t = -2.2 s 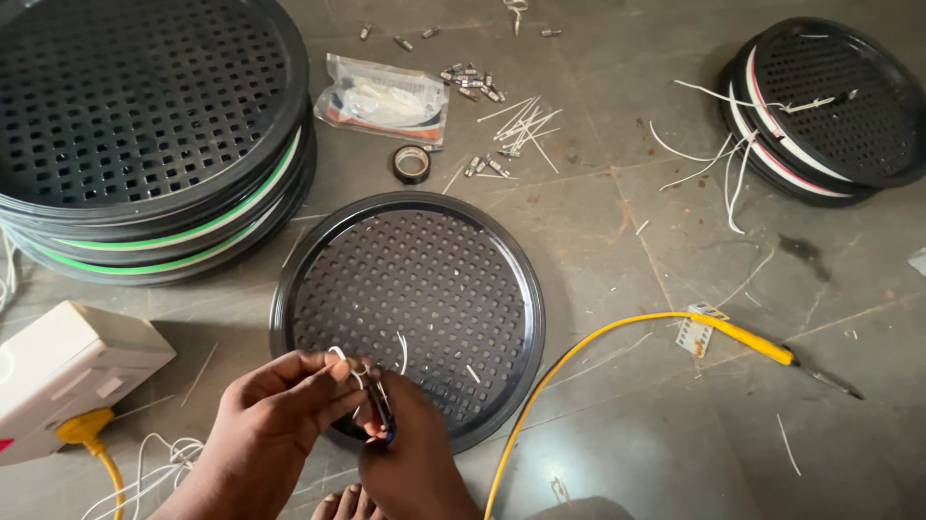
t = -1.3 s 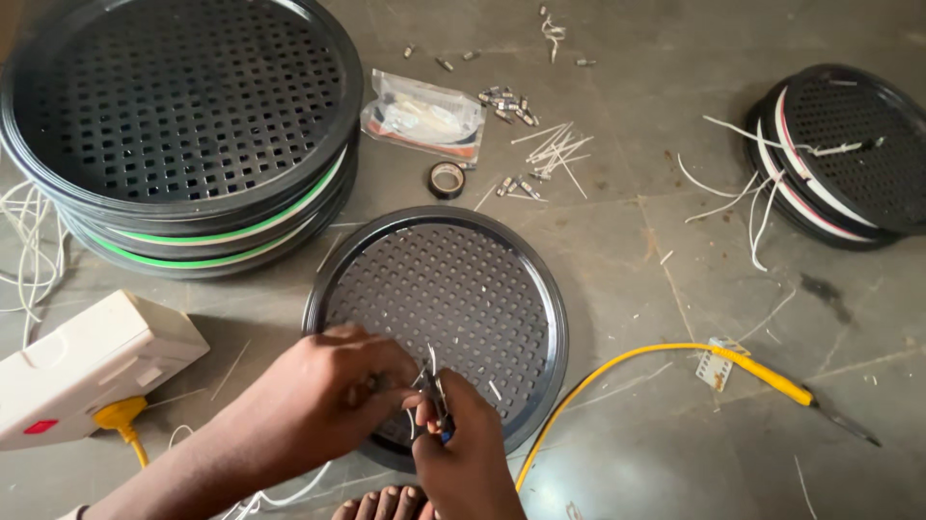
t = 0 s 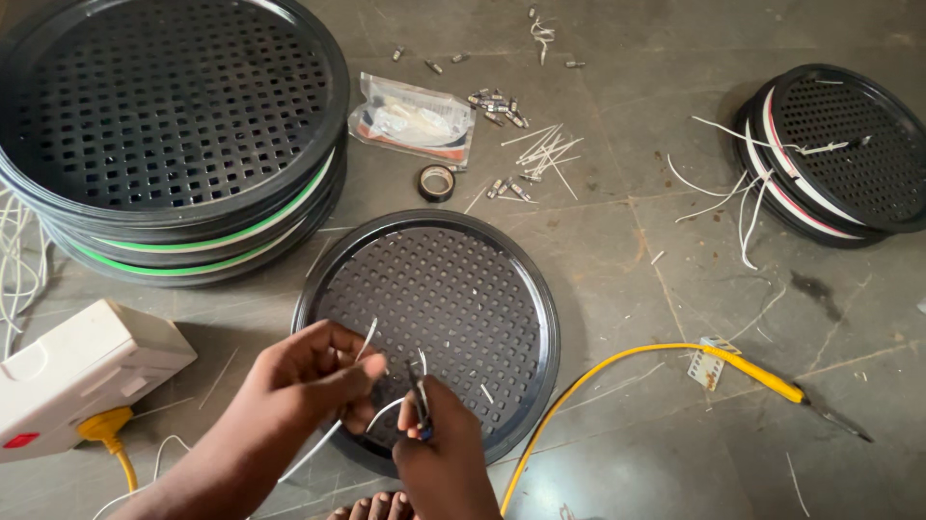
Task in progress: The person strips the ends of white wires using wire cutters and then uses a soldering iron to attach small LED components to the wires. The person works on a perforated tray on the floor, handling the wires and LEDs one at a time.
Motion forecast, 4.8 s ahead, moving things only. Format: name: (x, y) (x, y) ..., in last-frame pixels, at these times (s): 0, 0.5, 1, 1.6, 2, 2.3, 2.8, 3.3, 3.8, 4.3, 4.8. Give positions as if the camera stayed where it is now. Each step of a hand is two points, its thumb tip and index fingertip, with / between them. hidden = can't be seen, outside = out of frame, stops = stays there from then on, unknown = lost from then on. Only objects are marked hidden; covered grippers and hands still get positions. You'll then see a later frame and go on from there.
blue-handled wire cutters: (420, 403) (414, 406) (425, 409) (426, 416) (432, 426) (457, 402) (469, 391) stops
long white wire: (327, 435) (342, 446) (331, 466) (343, 438) (367, 399) (363, 392) (357, 439) (346, 459) (352, 443) stops
short white lead wire: (395, 402) (395, 402) (395, 402) (395, 402) (395, 402) (395, 402) (410, 402) (367, 416) (378, 396) (373, 403) (371, 410)
left hand: (377, 368)/(373, 374) (384, 373)/(393, 374) (381, 381)/(394, 382) (362, 382)/(376, 378) (394, 412)/(371, 405) (398, 400)/(361, 386) (362, 379)/(372, 377) (360, 364)/(377, 370) (366, 383)/(383, 389) (376, 390)/(384, 402) (381, 397)/(385, 407)
right hand: (415, 443)/(415, 426) (413, 443)/(410, 416) (415, 445)/(413, 417) (413, 449)/(412, 431) (419, 451)/(410, 427) (437, 426)/(445, 384) (409, 385)/(427, 370) (389, 399)/(390, 395) (384, 403)/(413, 378) (381, 410)/(412, 381) (382, 414)/(413, 382)

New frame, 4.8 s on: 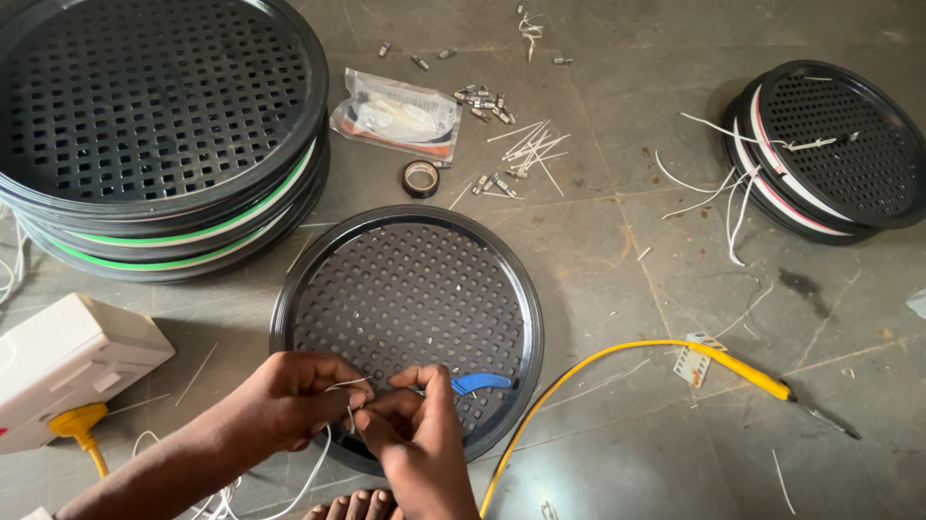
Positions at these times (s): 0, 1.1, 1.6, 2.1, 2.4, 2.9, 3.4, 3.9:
long white wire: (327, 443) (293, 466) (285, 470) (310, 455) (318, 452) stops
short white lead wire: (350, 412) (324, 443) (316, 452) (341, 428) (356, 416) (340, 421) (352, 419) (342, 422)
left hand: (362, 398)/(367, 409) (339, 433)/(302, 440) (335, 442)/(303, 450) (355, 418)/(355, 411) (359, 411)/(360, 396) (357, 407)/(350, 396) (356, 404)/(360, 398) (359, 405)/(359, 395)
right hand: (364, 416)/(396, 383) (360, 433)/(349, 423) (351, 446)/(355, 440) (372, 419)/(379, 417) (389, 409)/(383, 414) (374, 411)/(377, 404) (389, 401)/(376, 408) (373, 415)/(382, 403)

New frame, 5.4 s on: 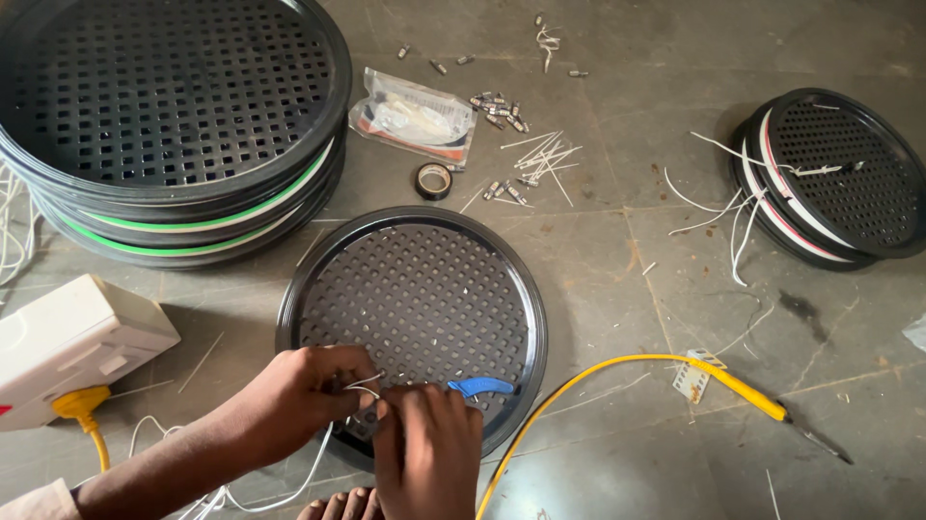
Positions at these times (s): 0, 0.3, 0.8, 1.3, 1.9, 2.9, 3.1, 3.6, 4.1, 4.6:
short white lead wire: (356, 415) (359, 414) (354, 414) (347, 417) (350, 417) (354, 412) (367, 391) (354, 404) (358, 406) (356, 413)
left hand: (376, 405)/(364, 393) (365, 401)/(368, 395) (368, 404)/(362, 394) (363, 406)/(367, 386) (365, 403)/(361, 393) (372, 380)/(362, 385) (364, 359)/(349, 353) (359, 384)/(369, 377) (358, 402)/(364, 398) (367, 388)/(368, 399)
right hand: (387, 414)/(393, 406) (399, 400)/(382, 410) (386, 406)/(390, 406) (383, 415)/(393, 407) (385, 410)/(392, 404) (366, 404)/(379, 394) (388, 396)/(399, 396) (388, 410)/(384, 404) (387, 411)/(386, 395) (379, 404)/(389, 399)

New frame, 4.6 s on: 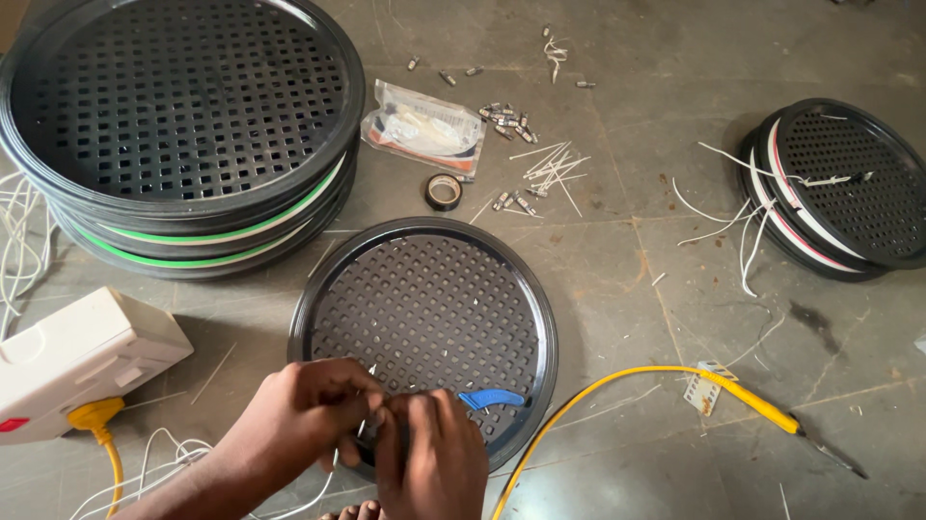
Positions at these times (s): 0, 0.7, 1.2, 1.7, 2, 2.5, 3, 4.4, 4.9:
long white wire: (334, 462) (372, 406) (326, 483) (322, 477) (325, 476) (323, 482) (326, 478) (364, 400) (362, 400)
short white lead wire: (365, 423) (385, 413) (365, 421) (378, 412) (379, 410) (382, 409) stops
left hand: (375, 398)/(377, 408) (380, 403)/(388, 392) (367, 406)/(376, 392) (368, 407)/(379, 394) (371, 403)/(378, 396) (374, 406)/(382, 397) stops
right hand: (387, 414)/(397, 409) (404, 423)/(410, 410) (389, 422)/(400, 418) (389, 428)/(399, 415) (393, 426)/(400, 418) (394, 414)/(384, 438) (395, 424)/(407, 412) (396, 419)/(390, 424) (397, 432)/(402, 415)

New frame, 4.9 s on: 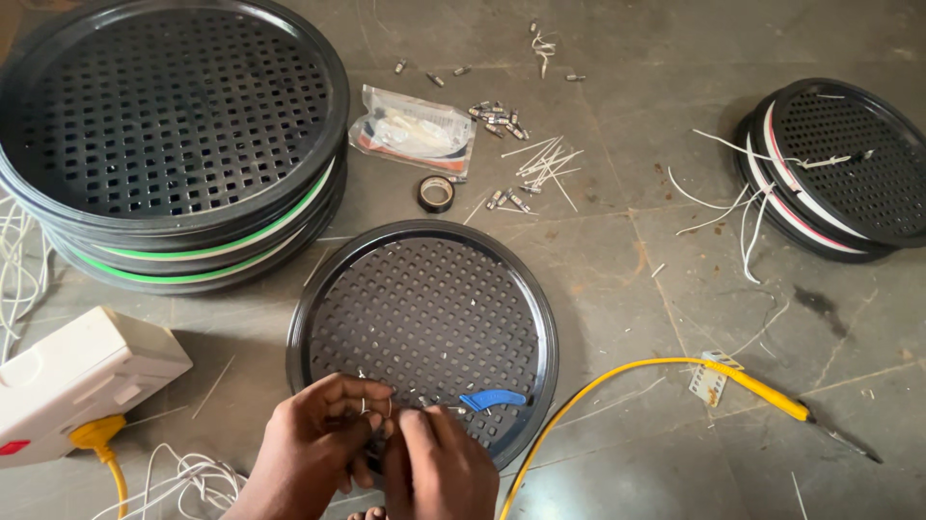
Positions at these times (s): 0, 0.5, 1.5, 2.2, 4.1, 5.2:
long white wire: (365, 407) (366, 410) (354, 477) (377, 402) (325, 412) (359, 473)
short white lead wire: (389, 410) (392, 412) (399, 408) (395, 422) hidden (384, 428)
small perforated metal plate with flux: (712, 378) (712, 378) (712, 378) (712, 378) (730, 353) (528, 344)
yellow soldering iron: (787, 404) (787, 404) (787, 404) (834, 400) (785, 397) (785, 397)
left hand: (385, 416)/(389, 403) (385, 416)/(390, 405) (386, 418)/(383, 378) (378, 424)/(371, 410) (350, 449)/(343, 423) (374, 411)/(373, 408)
right hand: (401, 438)/(405, 421) (400, 437)/(411, 414) (416, 419)/(417, 419) (763, 343)/(788, 350) (706, 361)/(735, 359) (521, 383)/(520, 377)

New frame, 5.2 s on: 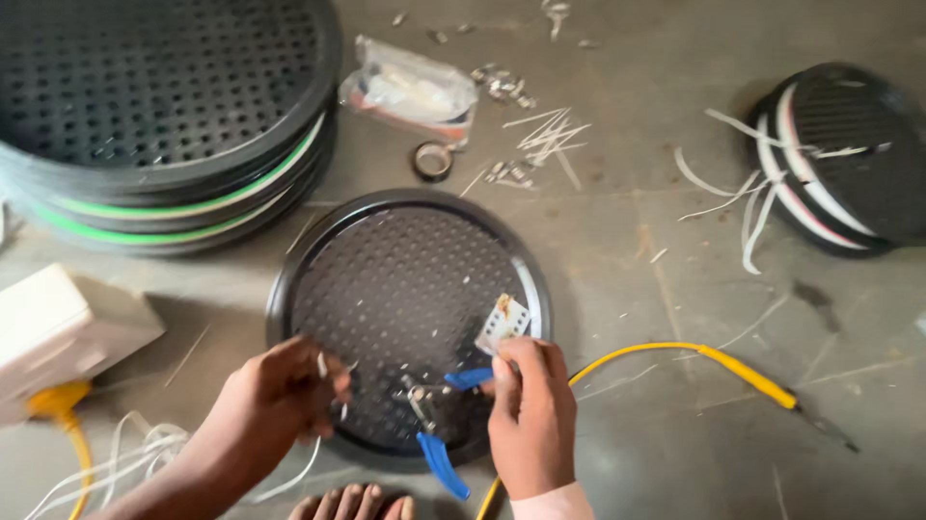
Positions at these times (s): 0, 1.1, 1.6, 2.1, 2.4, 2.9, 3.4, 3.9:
long white wire: (315, 452) (335, 359) (330, 360) (361, 368) (354, 360) (349, 357) stops
short white lead wire: (344, 406) hidden hidden (368, 383) (364, 376) (358, 377) (357, 379) (354, 370)
small perforated metal plate with flux: (502, 325) (373, 354) (379, 351) stops
left hand: (335, 388)/(334, 384) (353, 368)/(340, 373) (353, 364)/(338, 374) (353, 372)/(350, 375) (349, 365)/(350, 366) (346, 364)/(339, 368) (349, 371)/(339, 373) (341, 360)/(331, 363)
right hand: (492, 365)/(492, 359) (377, 407)/(387, 397) (379, 400)/(392, 393) (380, 399)/(393, 389) (378, 403)/(389, 392) (381, 402)/(391, 390) (386, 399)/(400, 389) (381, 406)/(394, 394)

